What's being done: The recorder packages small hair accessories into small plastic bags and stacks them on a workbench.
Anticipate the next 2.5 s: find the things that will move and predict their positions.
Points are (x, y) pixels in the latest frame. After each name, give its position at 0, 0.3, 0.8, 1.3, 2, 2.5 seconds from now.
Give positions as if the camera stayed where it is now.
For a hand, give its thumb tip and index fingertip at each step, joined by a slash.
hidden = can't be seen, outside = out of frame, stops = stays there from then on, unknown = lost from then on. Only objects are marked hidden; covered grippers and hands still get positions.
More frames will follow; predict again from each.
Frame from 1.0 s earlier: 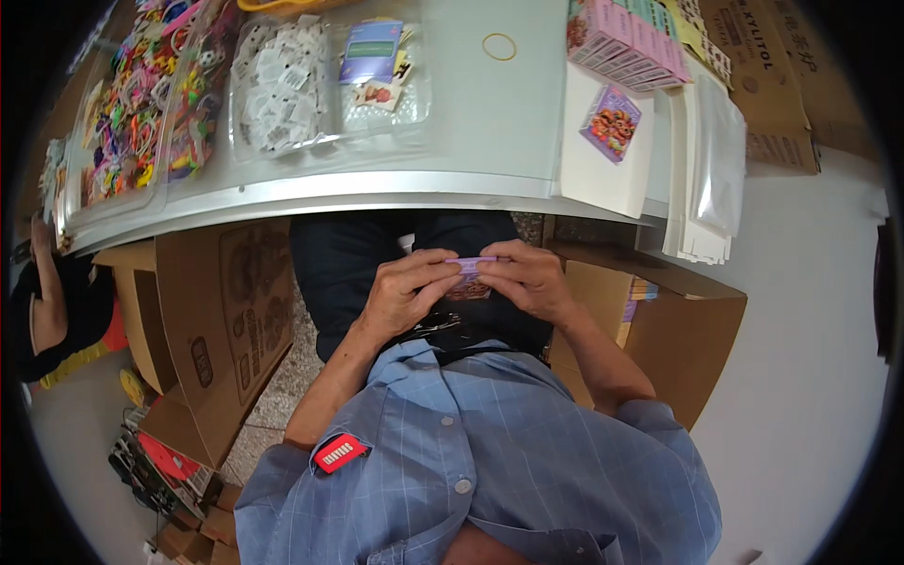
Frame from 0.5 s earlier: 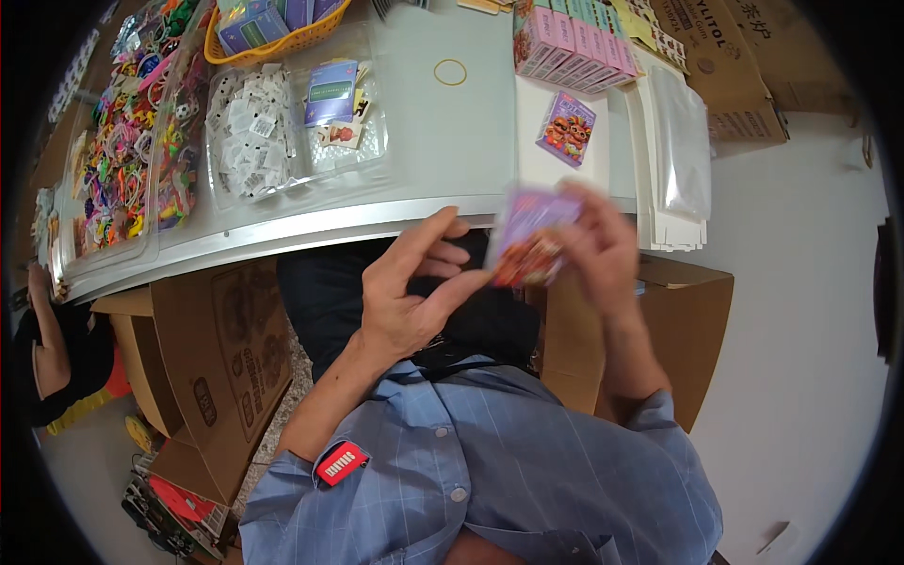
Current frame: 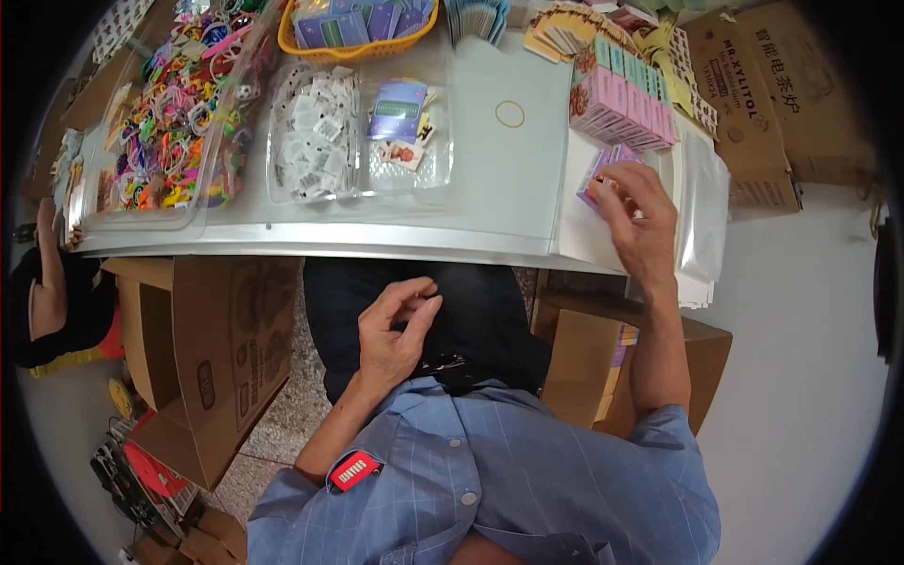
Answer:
left hand: (436, 303)/(431, 283) (421, 295)/(419, 283) (412, 287)/(411, 279) (411, 281)/(413, 278) (408, 281)/(410, 278) (436, 259)/(436, 218)
right hand: (598, 187)/(607, 164) (536, 64)/(547, 46) outside outside outside outside

